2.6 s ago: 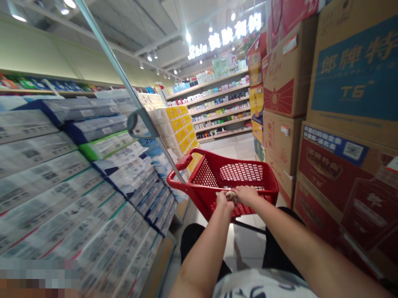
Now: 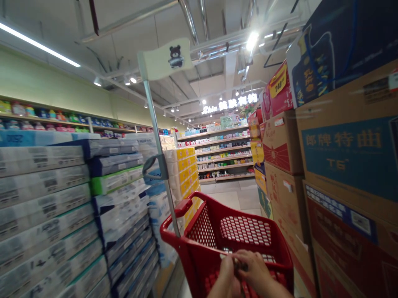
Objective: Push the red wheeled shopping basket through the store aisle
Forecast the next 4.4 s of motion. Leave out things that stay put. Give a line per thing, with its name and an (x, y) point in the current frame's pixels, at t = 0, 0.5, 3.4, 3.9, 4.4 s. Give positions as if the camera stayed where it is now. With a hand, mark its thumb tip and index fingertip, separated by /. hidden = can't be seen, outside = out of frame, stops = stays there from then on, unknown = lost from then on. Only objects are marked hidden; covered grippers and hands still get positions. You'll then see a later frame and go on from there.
beige cleaning cloth: (238, 264) (235, 268) (241, 268) outside (232, 276)
left hand: (238, 253)/(239, 255) (219, 225)/(220, 230) (224, 240)/(219, 248) (232, 245)/(225, 253) (232, 244)/(224, 252)
right hand: (239, 269)/(231, 260) (238, 263)/(237, 265) (247, 263)/(240, 257) (246, 291)/(244, 287) (236, 267)/(237, 266)

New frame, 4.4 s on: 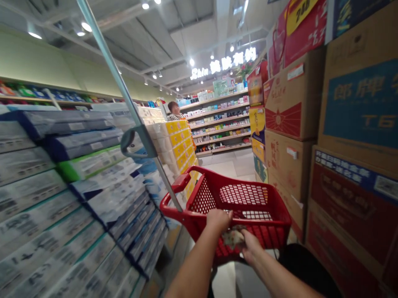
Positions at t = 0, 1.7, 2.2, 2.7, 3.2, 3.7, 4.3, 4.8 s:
beige cleaning cloth: (234, 238) (245, 247) (241, 239) (243, 242) (243, 241) (245, 243) (241, 229) (242, 229)
right hand: (237, 230)/(238, 229) (244, 236)/(247, 236) (239, 232)/(244, 233) (240, 229)/(244, 229) (242, 232)/(249, 234) (244, 229)/(251, 233) (237, 221)/(244, 223) (242, 225)/(247, 224)

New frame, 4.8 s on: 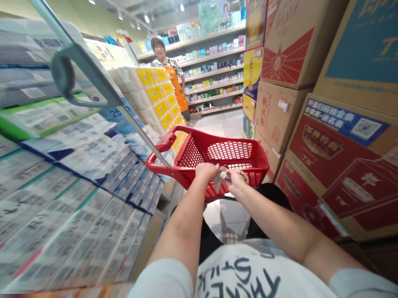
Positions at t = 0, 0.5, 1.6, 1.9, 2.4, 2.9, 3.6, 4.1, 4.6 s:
beige cleaning cloth: (225, 176) (226, 180) (225, 170) (236, 165) (234, 168) (231, 166) (226, 168) (231, 167) (223, 172)
right hand: (225, 173)/(229, 172) (227, 172)/(231, 172) (228, 171)/(227, 167) (230, 168)/(230, 168) (229, 167)/(232, 169) (229, 169)/(232, 170) (230, 168)/(230, 166) (228, 168)/(229, 157) (223, 170)/(220, 164)

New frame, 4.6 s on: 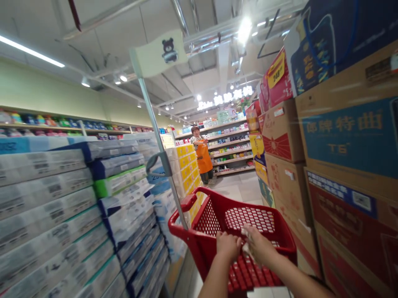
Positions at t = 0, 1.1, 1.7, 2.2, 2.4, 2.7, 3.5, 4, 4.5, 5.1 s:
beige cleaning cloth: (247, 243) (249, 246) (254, 250) (252, 246) (249, 251) (247, 248) (245, 242) (249, 241) (246, 240) (249, 256)
left hand: (240, 235)/(238, 243) (239, 235)/(237, 242) (238, 228)/(231, 217) (238, 231)/(232, 220) (238, 231)/(232, 219) (238, 231)/(232, 220) (238, 232)/(234, 225) (238, 232)/(235, 226) (239, 232)/(236, 228) (238, 234)/(236, 234)
right hand: (247, 240)/(243, 231) (249, 237)/(247, 237) (249, 235)/(252, 238) (248, 237)/(251, 237) (249, 249)/(246, 238) unknown

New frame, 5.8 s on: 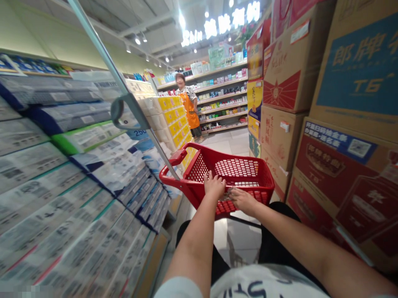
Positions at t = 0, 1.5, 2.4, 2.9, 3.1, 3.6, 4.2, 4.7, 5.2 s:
red wheeled shopping basket: (221, 178) (221, 178) (220, 178) (220, 179) (221, 179) (221, 179) (222, 179) (226, 187) (227, 186)
beige cleaning cloth: (227, 195) (228, 195) (227, 198) (228, 200) (233, 204) (230, 201) (226, 201) (234, 207) (234, 213)
right hand: (232, 204)/(230, 204) (230, 204)/(227, 202) (230, 206)/(228, 207) (236, 208)/(234, 208) (239, 208)/(236, 207) (238, 205)/(231, 203) (232, 206)/(228, 206) (243, 210)/(231, 213) (241, 209)/(228, 215)

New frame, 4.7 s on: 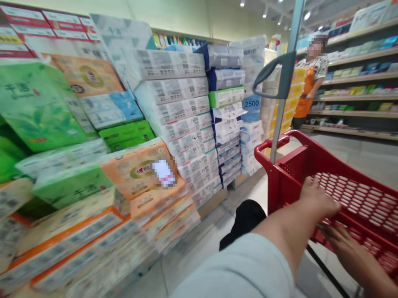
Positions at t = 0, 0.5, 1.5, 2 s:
red wheeled shopping basket: (333, 203) (333, 202) (331, 187) (332, 187)
beige cleaning cloth: (325, 229) (323, 236) (331, 218) (343, 206)
left hand: (343, 203)/(330, 199) (343, 204)/(331, 200) (339, 195)/(330, 197) (342, 196)/(329, 196)
right hand: (341, 245)/(316, 231) (337, 242)/(312, 230) (346, 237)/(335, 229) (367, 220)/(348, 209)

